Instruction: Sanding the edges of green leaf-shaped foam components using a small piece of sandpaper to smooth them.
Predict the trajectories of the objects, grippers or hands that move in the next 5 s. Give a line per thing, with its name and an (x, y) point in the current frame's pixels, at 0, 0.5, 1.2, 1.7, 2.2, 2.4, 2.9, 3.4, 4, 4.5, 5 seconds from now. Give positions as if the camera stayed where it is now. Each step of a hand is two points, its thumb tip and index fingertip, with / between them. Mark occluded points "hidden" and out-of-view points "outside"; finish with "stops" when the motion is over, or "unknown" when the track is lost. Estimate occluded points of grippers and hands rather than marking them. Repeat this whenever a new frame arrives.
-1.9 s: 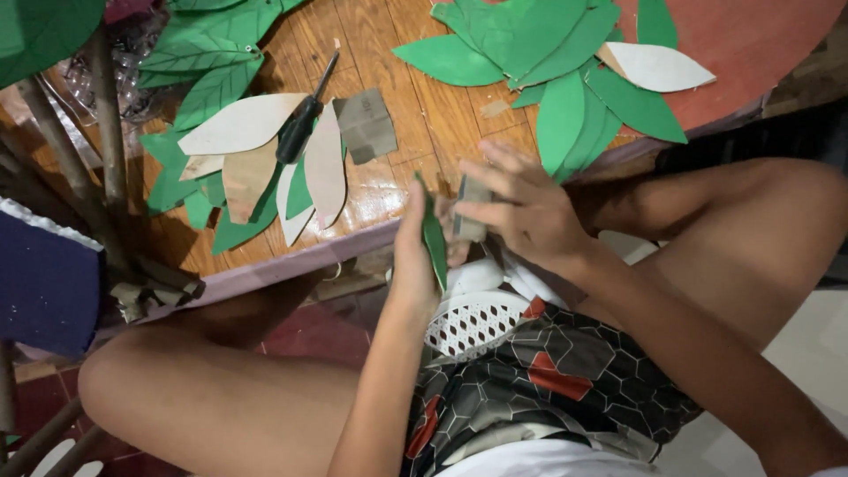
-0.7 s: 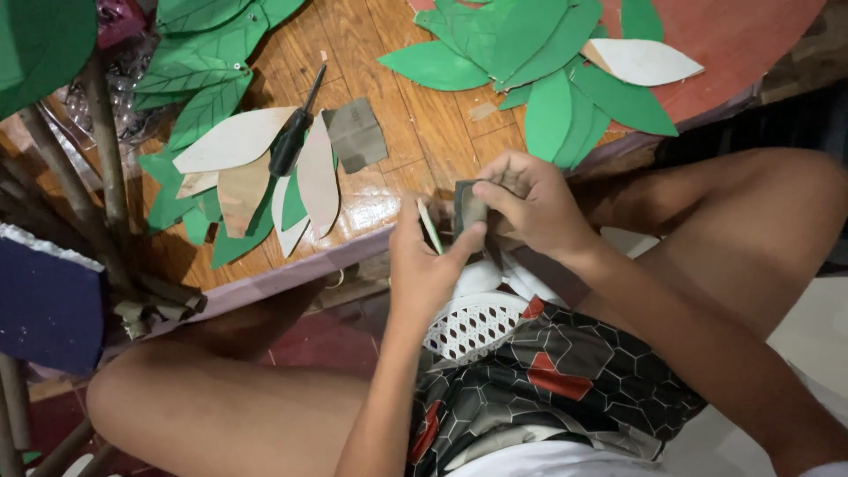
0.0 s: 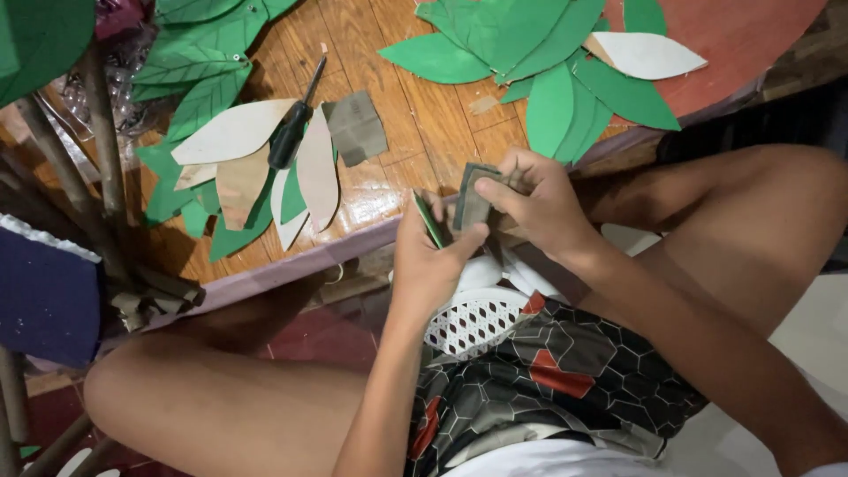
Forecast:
green foam leaf with white back: (428, 221) (437, 230) (459, 236) (428, 213) (437, 202) (420, 199) (425, 201) (425, 203) (436, 200) (425, 194) (427, 208)
folded gray sandpaper piece: (476, 199) (512, 168) (472, 199) (445, 197) (456, 186) (444, 219) (444, 204) (444, 217) (449, 191) (441, 197) (453, 225)
left hand: (476, 226)/(435, 221) (432, 194)/(453, 220) (441, 193)/(472, 237) (398, 189)/(421, 212) (433, 195)/(431, 213) (414, 187)/(414, 203) (420, 186)/(415, 200) (415, 185)/(415, 199) (435, 189)/(431, 207) (419, 188)/(415, 201) (406, 190)/(410, 190)
right hand: (483, 179)/(501, 189) (511, 149)/(507, 136) (468, 175)/(455, 183) (451, 208)/(441, 195) (462, 179)/(443, 152) (438, 232)/(418, 197) (432, 214)/(417, 190) (448, 241)/(420, 217) (451, 211)/(430, 162) (453, 226)/(443, 215) (455, 242)/(434, 195)

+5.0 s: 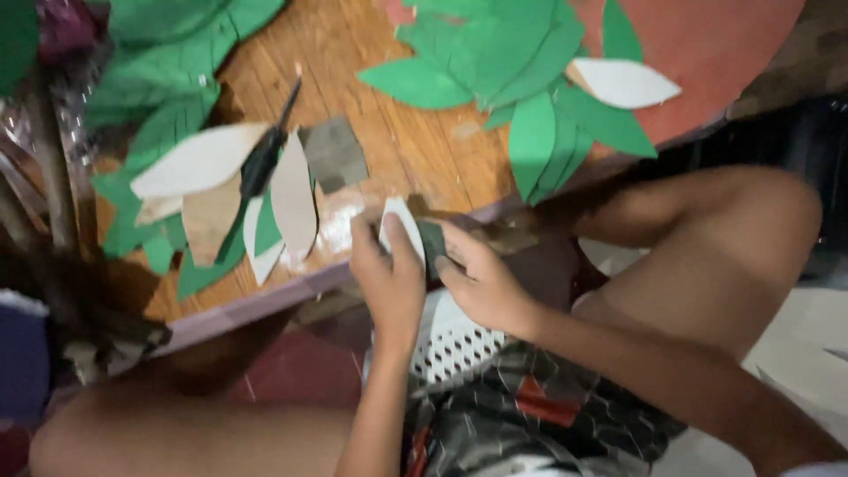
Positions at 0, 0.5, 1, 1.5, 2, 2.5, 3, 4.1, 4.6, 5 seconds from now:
green foam leaf with white back: (407, 232) (412, 265) (405, 227) (402, 272) (400, 246) (407, 226) (428, 233) (415, 274) (415, 253) (420, 273)
folded gray sandpaper piece: (432, 248) (469, 211) (398, 324) (401, 216) (391, 211) (419, 261) (453, 254) (426, 262) (441, 245) (430, 258)
left hand: (386, 214)/(390, 214) (396, 221)/(412, 243) (408, 210)/(412, 224) (407, 205)/(415, 222) (394, 171)/(409, 186) (384, 173)/(397, 181) (394, 182)/(407, 184) (411, 213)/(425, 204) (395, 216)/(410, 211) (407, 215)/(423, 213)
right hand: (434, 265)/(413, 217) (462, 208)/(436, 188) (399, 283)/(358, 300) (407, 270)/(377, 238) (415, 243)/(377, 231) (418, 313)/(395, 238) (445, 312)/(441, 247) (431, 304)/(404, 271) (437, 295)/(433, 243) (439, 299)/(420, 258)

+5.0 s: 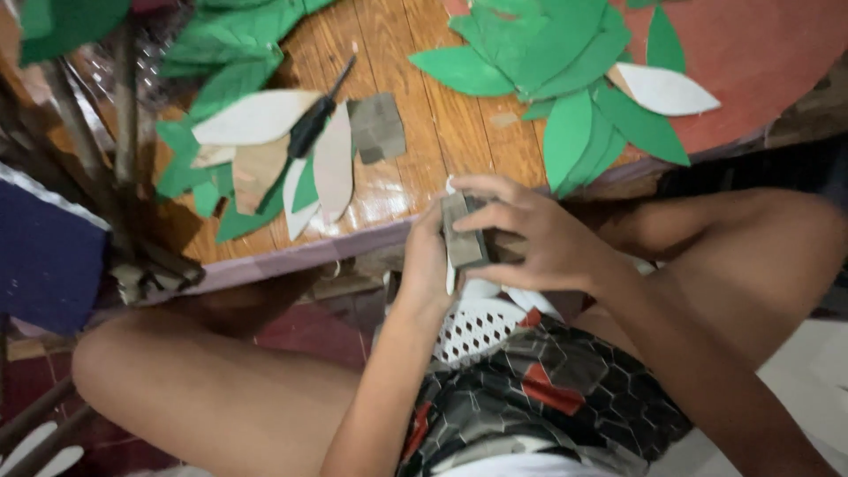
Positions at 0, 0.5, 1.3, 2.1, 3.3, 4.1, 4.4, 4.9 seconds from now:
green foam leaf with white back: (449, 252) (446, 235) (451, 235) (440, 235) (443, 241) (454, 205) (453, 207) (456, 256)
folded gray sandpaper piece: (465, 232) (462, 226) (464, 176) (453, 191) (437, 192) (446, 223) (448, 218) (443, 235)
left hand: (444, 194)/(459, 194) (433, 194)/(453, 189) (446, 190)/(448, 202) (440, 188)/(457, 193) (446, 198)/(457, 218) (446, 194)/(458, 215) (450, 205)/(467, 201) (465, 226)/(460, 236)
right hand: (468, 274)/(456, 229) (451, 271)/(469, 232) (462, 195)/(456, 178) (460, 249)/(440, 240) (454, 264)/(439, 233) (456, 247)/(442, 242) (453, 239)/(438, 238) (454, 289)/(440, 274)

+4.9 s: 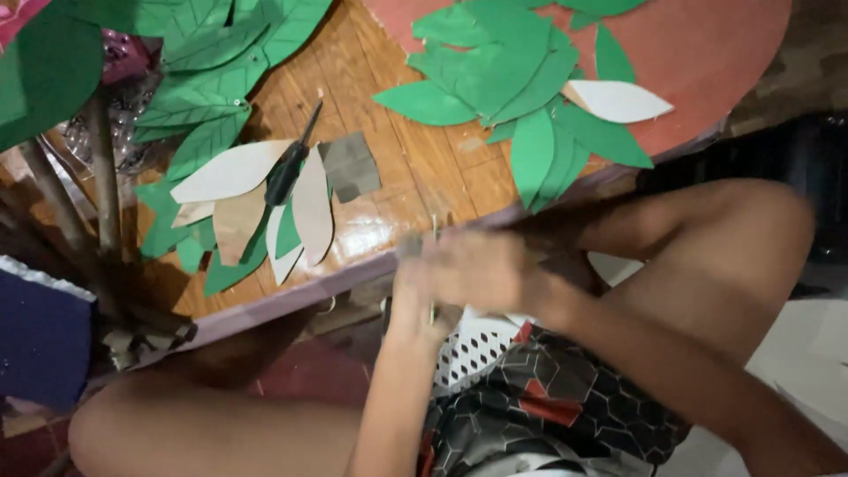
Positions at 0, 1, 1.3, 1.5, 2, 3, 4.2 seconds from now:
green foam leaf with white back: (433, 265) (423, 298) (422, 287) (394, 255) (425, 278) (401, 257) (422, 252)
folded gray sandpaper piece: (413, 248) (407, 233) (407, 225) (377, 276) (405, 215) (381, 291) (405, 282)
left hand: (439, 233)/(435, 245) (412, 230)/(408, 241) (411, 234)/(408, 246) (412, 237)/(409, 251) (403, 246)/(402, 261) (413, 219)/(412, 237) (413, 235)/(415, 258)
right hand: (431, 300)/(414, 288) (433, 291)/(408, 281) (434, 281)/(407, 269) (400, 310)/(382, 302) (440, 285)/(405, 251) (406, 332)/(382, 334) (437, 309)/(411, 303)

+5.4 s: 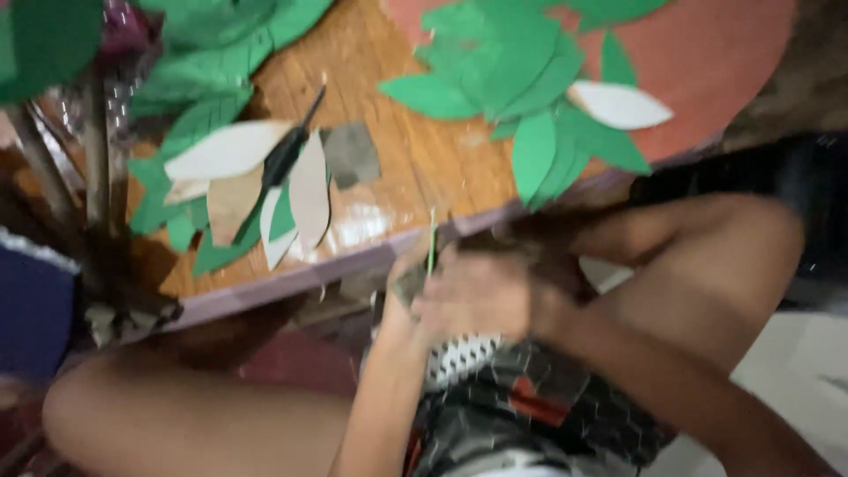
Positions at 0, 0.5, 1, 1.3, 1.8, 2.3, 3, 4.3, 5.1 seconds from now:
green foam leaf with white back: (431, 254) (417, 270) (428, 283) (430, 290) (405, 273) (214, 157) (250, 95) stops
folded gray sandpaper piece: (412, 286) (410, 212) (419, 235) (420, 245) (506, 144) (506, 152) (636, 127) (471, 196) (456, 190)
green foam leaf with pinkish back: hidden hidden hidden hidden hidden hidden (444, 96) (415, 248) (415, 239)
left hand: (413, 205)/(425, 233) (424, 209)/(428, 238) (433, 210)/(439, 247) (433, 214)/(436, 246) (397, 216)/(412, 248) (217, 184)/(115, 193) (444, 111)/(443, 89) (414, 226)/(433, 215) (403, 215)/(439, 219)
right hand: (436, 314)/(422, 306) (455, 260)/(414, 252) (461, 261)/(432, 262) (450, 261)/(427, 249) (544, 137)/(528, 143) (546, 142)/(522, 133) (679, 100)/(641, 95) (476, 203)/(481, 191) (456, 201)/(470, 173)

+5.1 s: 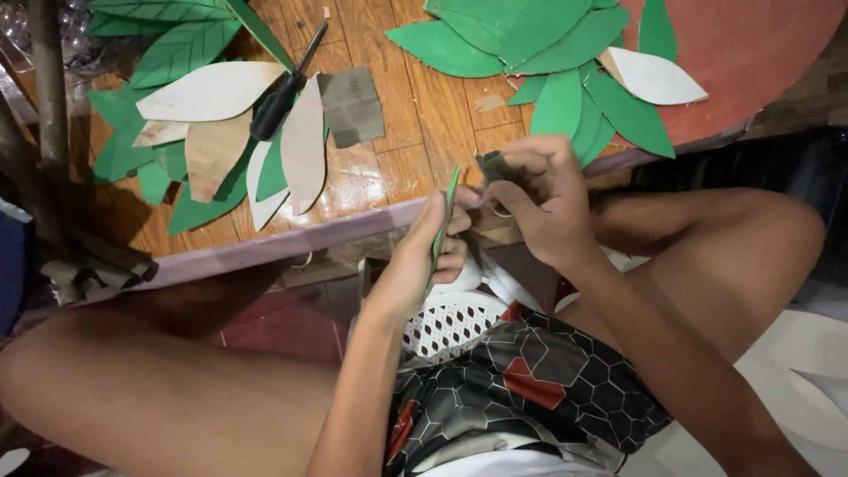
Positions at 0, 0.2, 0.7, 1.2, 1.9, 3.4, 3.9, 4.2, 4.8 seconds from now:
folded gray sandpaper piece: (494, 168) (497, 168) (476, 179) (496, 178) (515, 186) (449, 190) (449, 196) (475, 203) (489, 208)
green foam leaf with pinkish back: (445, 219) (456, 206) (461, 204) (471, 207) (468, 203) (396, 214) (395, 207) (442, 241) (466, 258)
left hand: (437, 191)/(472, 199) (447, 195)/(476, 198) (453, 196)/(480, 199) (456, 197)/(481, 189) (458, 195)/(475, 193) (446, 204)/(417, 203) (442, 208)/(414, 187) (473, 216)/(464, 202) (499, 227)/(490, 222)
right hand: (493, 180)/(513, 150) (497, 177)/(509, 161) (484, 188)/(481, 174) (497, 175)/(502, 169) (522, 164)/(517, 179) (468, 205)/(465, 196) (470, 209)/(470, 195) (484, 236)/(469, 172) (493, 215)/(510, 194)

